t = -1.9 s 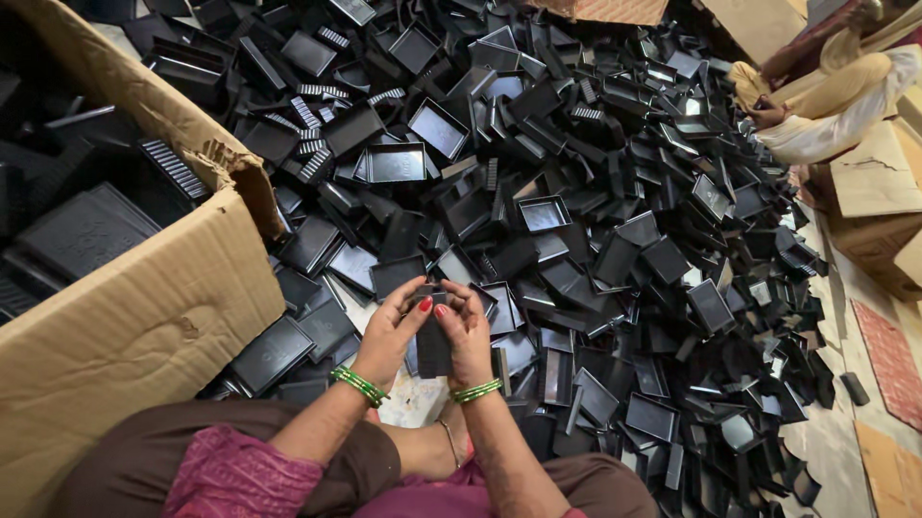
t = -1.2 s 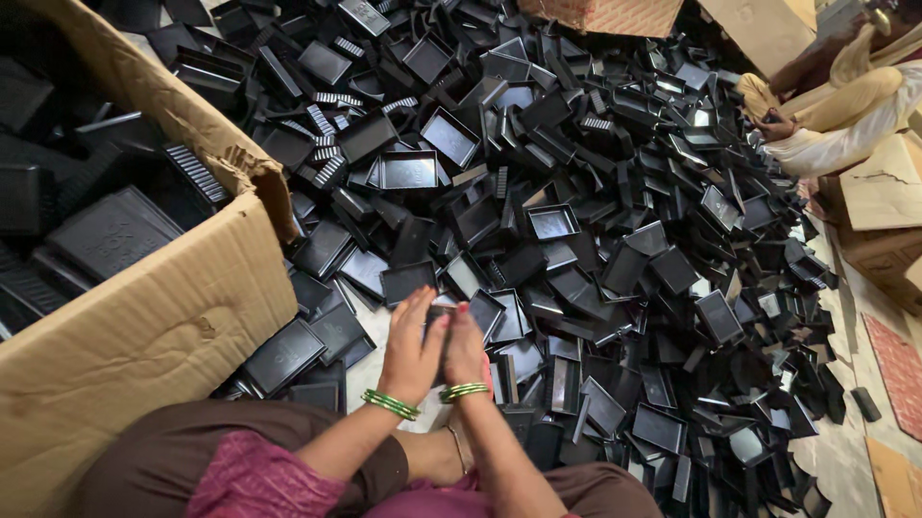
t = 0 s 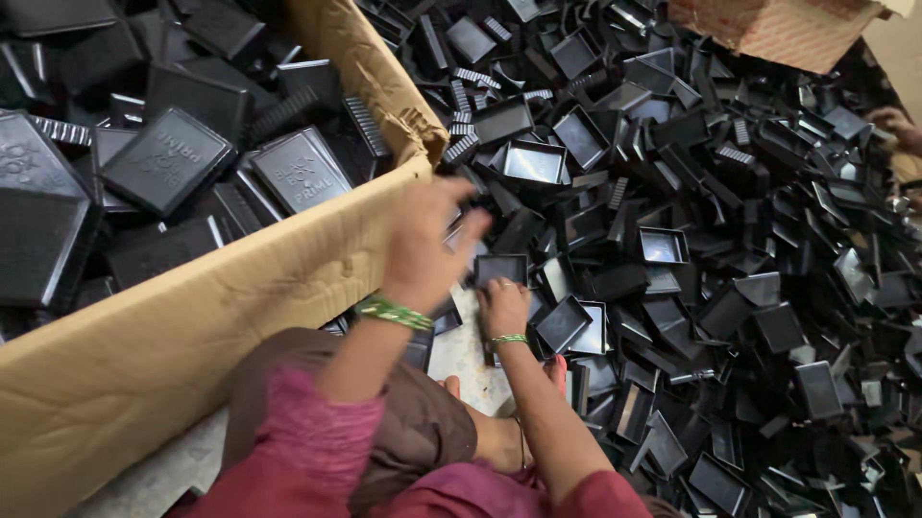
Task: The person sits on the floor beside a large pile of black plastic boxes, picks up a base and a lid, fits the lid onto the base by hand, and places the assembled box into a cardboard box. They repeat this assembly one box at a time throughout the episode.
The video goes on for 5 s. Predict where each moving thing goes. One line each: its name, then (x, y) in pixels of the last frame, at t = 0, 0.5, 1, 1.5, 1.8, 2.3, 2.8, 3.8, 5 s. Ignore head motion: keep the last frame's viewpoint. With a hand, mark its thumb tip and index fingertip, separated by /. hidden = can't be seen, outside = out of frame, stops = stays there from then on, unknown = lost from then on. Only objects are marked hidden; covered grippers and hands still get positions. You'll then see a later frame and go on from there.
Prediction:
black plastic box base: (501, 269) (505, 270) (498, 293) (513, 264) (521, 267) (514, 273) (544, 279) (101, 160) (101, 160)
black plastic box lid: hidden (474, 235) (472, 225) (493, 249) (507, 267) (508, 270) (535, 275) (101, 151) (101, 151)
black plastic box base: hidden (503, 340) (503, 340) (503, 340) (503, 340) (503, 340) (503, 340) (495, 318) (466, 228)
left hand: (473, 223)/(459, 191) (499, 256)/(450, 203) (496, 235)/(449, 203) (506, 244)/(488, 221) (500, 234)/(501, 215) (516, 250)/(506, 219) (541, 276)/(532, 255) (372, 180)/(300, 155) (457, 189)/(488, 185)
right hand: (473, 288)/(484, 276) (509, 247)/(515, 237) (503, 277)/(512, 271) (517, 269)/(514, 254) (520, 274)/(530, 242) (513, 281)/(528, 245) (574, 269)/(557, 262) (488, 319)/(494, 313) (436, 314)/(451, 274)

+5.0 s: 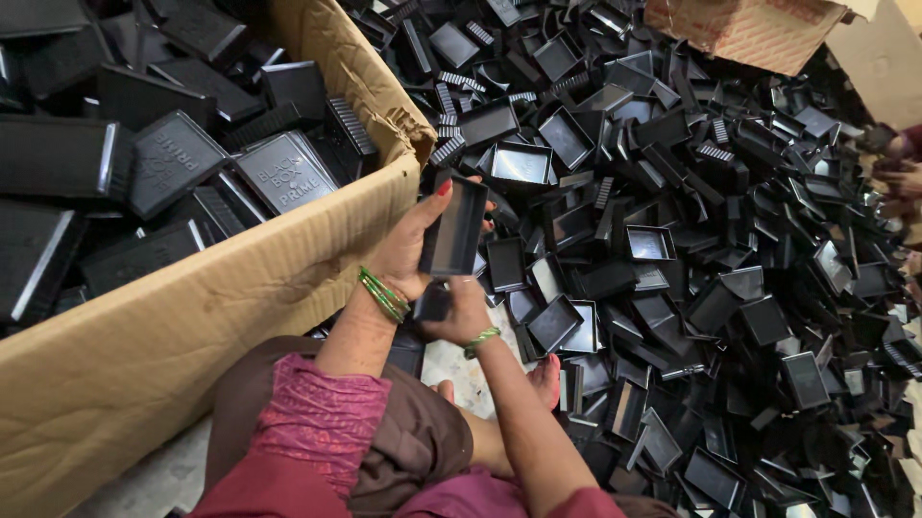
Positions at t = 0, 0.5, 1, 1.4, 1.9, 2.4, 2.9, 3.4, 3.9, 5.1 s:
black plastic box base: (454, 227) (492, 263) (501, 268) (519, 275) (498, 213) (280, 180) stops
black plastic box lid: (432, 302) (505, 263) (510, 269) (526, 276) (506, 207) (284, 177) stops
black plastic box lid: (377, 317) (377, 317) (377, 317) (377, 317) (376, 318) (375, 319) (403, 313) (433, 307) (463, 301) (506, 251)
left hand: (444, 189)/(475, 185) (501, 240)/(504, 212) (497, 247)/(508, 223) (521, 272)/(511, 246) (472, 252)/(451, 236) unknown
right hand: (425, 319)/(440, 278) (521, 253)/(519, 243) (530, 261)/(519, 236) (545, 259)/(517, 259) (538, 268)/(505, 266) (357, 351)/(356, 304) (352, 320)/(349, 291) (374, 331)/(362, 310) (473, 307)/(476, 307) (560, 313)/(594, 315)

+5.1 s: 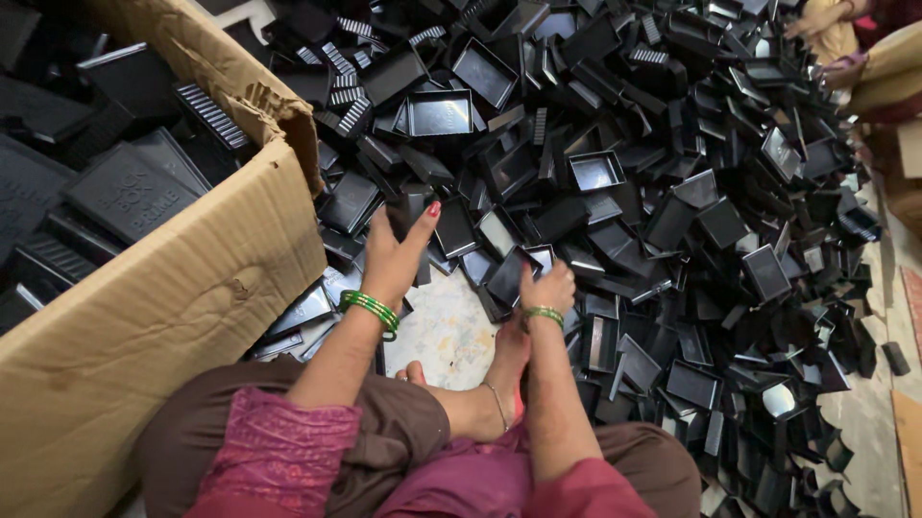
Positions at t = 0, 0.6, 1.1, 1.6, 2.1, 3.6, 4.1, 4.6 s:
black plastic box lid: (409, 223) (417, 226) (419, 229) (452, 265) (445, 260) hidden hidden hidden
black plastic box base: (539, 263) (585, 276) (538, 241) (470, 266) (455, 266) hidden hidden hidden
black plastic box lid: hidden hidden hidden hidden hidden (423, 330) (493, 252) (474, 269)
left hand: (436, 213)/(415, 209) (447, 221)/(412, 209) (449, 225)/(414, 210) (460, 230)/(466, 243) (457, 223)/(466, 223) (435, 225)/(374, 188) (481, 275)/(458, 196) (495, 274)/(459, 191)
right hand: (522, 259)/(557, 253) (559, 269)/(584, 273) (534, 255)/(541, 255) (483, 227)/(480, 212) (463, 241)/(459, 213) (418, 354)/(417, 323) (523, 253)/(502, 249) (505, 251)/(481, 247)

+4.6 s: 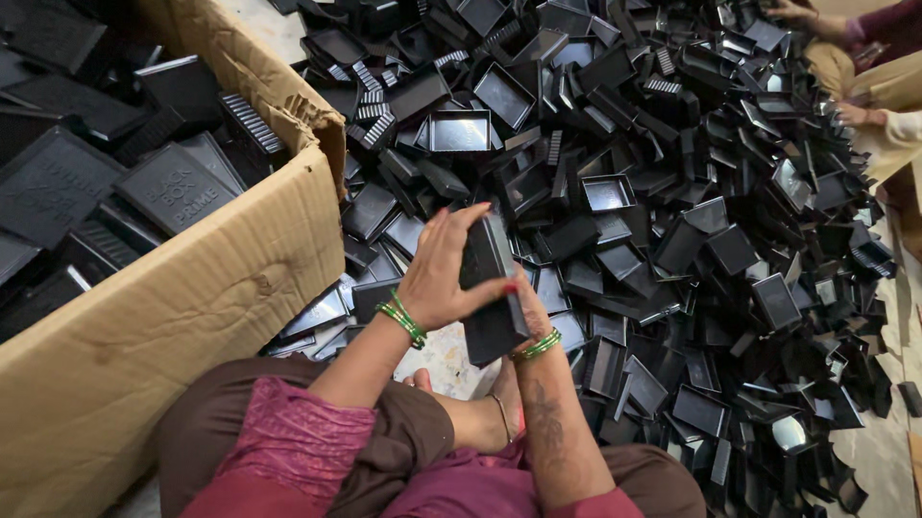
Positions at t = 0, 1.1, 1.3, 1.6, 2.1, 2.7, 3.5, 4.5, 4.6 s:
black plastic box lid: (486, 281) (470, 276) (466, 279) (469, 283) (494, 286) (210, 138) outside stops
black plastic box base: (500, 299) (483, 276) (480, 279) (481, 283) (501, 289) (221, 150) outside stops
black plastic box base: hidden hidden hidden hidden hidden hidden (423, 181) (423, 221) (435, 226)
black plastic box lid: hidden hidden hidden hidden hidden hidden (488, 289) (468, 223) (450, 227)
left hand: (506, 285)/(475, 203) (457, 238)/(476, 227) (460, 240)/(476, 230) (462, 244)/(479, 227) (504, 273)/(494, 258) (205, 175)/(153, 158) (451, 201)/(389, 132) (404, 176)/(421, 165) (418, 186)/(428, 173)
right hand: (516, 266)/(493, 261) (470, 258)/(498, 214) (467, 260)/(489, 217) (472, 254)/(488, 216) (535, 245)/(513, 245) (459, 251)/(463, 249) (476, 221)/(474, 207) (466, 243)/(469, 211) (448, 245)/(457, 208)

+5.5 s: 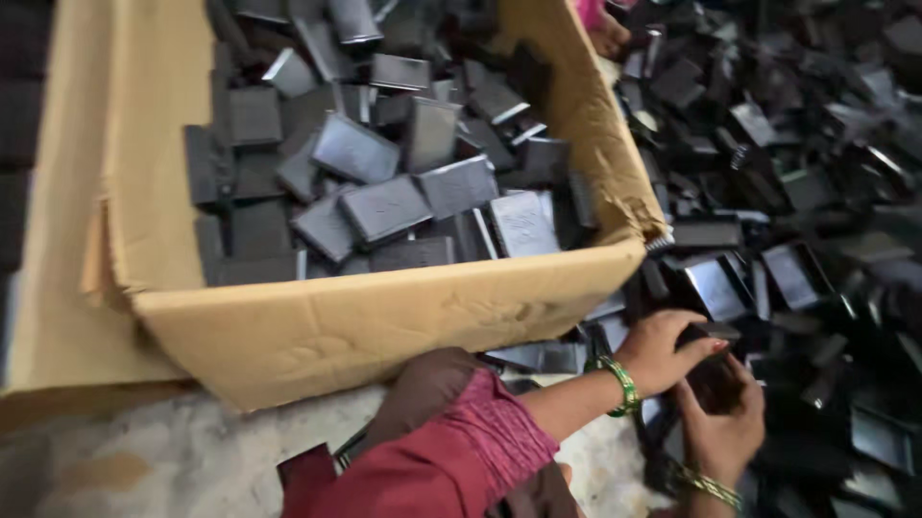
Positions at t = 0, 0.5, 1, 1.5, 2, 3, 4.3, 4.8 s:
black plastic box base: (709, 367) (746, 393) (721, 208) (495, 207) stops
black plastic box lid: (716, 370) (752, 392) (727, 198) (495, 202) stops
black plastic box base: hidden hidden hidden hidden (672, 396) (618, 343) (693, 388) (708, 403)
black plastic box lid: hidden hidden hidden hidden hidden (638, 410) (701, 391) (717, 407)
left hand: (717, 346)/(702, 321) (751, 403)/(722, 380) (708, 255)/(658, 188) (731, 300)/(689, 238) (707, 350)/(705, 344) (677, 314)/(643, 306) (730, 400)/(709, 356) (746, 372)/(701, 366)
right hand: (686, 380)/(730, 360) (795, 407)/(752, 397) (728, 369)/(735, 378) (654, 411)/(696, 415) (699, 393)/(686, 385) (644, 393)/(662, 397) (750, 411)/(718, 372) (779, 424)/(724, 396)

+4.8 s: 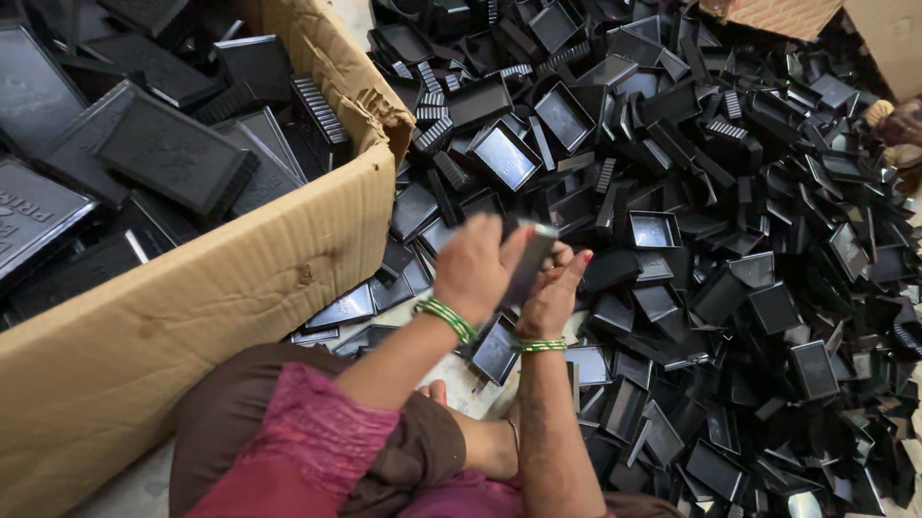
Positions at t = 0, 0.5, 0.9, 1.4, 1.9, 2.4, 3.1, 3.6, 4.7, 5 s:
black plastic box base: (524, 265) (353, 235) (100, 191) (100, 191) (100, 191) (100, 191) (100, 191) (100, 191) (100, 191) hidden
black plastic box lid: (532, 265) (357, 231) (100, 182) (100, 182) (100, 182) (100, 182) (100, 182) (100, 182) (100, 182) hidden
black plastic box base: hidden (465, 314) (476, 303) (475, 228) (461, 225) (480, 245) (501, 245) (501, 248) (525, 224) (217, 122)
black plastic box lid: hidden hidden hidden hidden (490, 255) (515, 248) (519, 241) (517, 245) (530, 218) (223, 108)
right hand: (580, 255)/(539, 250) (429, 328)/(461, 311) (452, 308)/(462, 293) (499, 227)/(510, 215) (473, 266)/(510, 244) (523, 248)/(531, 238) (538, 246)/(539, 213) (538, 253)/(535, 211) (524, 248)/(533, 232) (459, 267)/(466, 239)

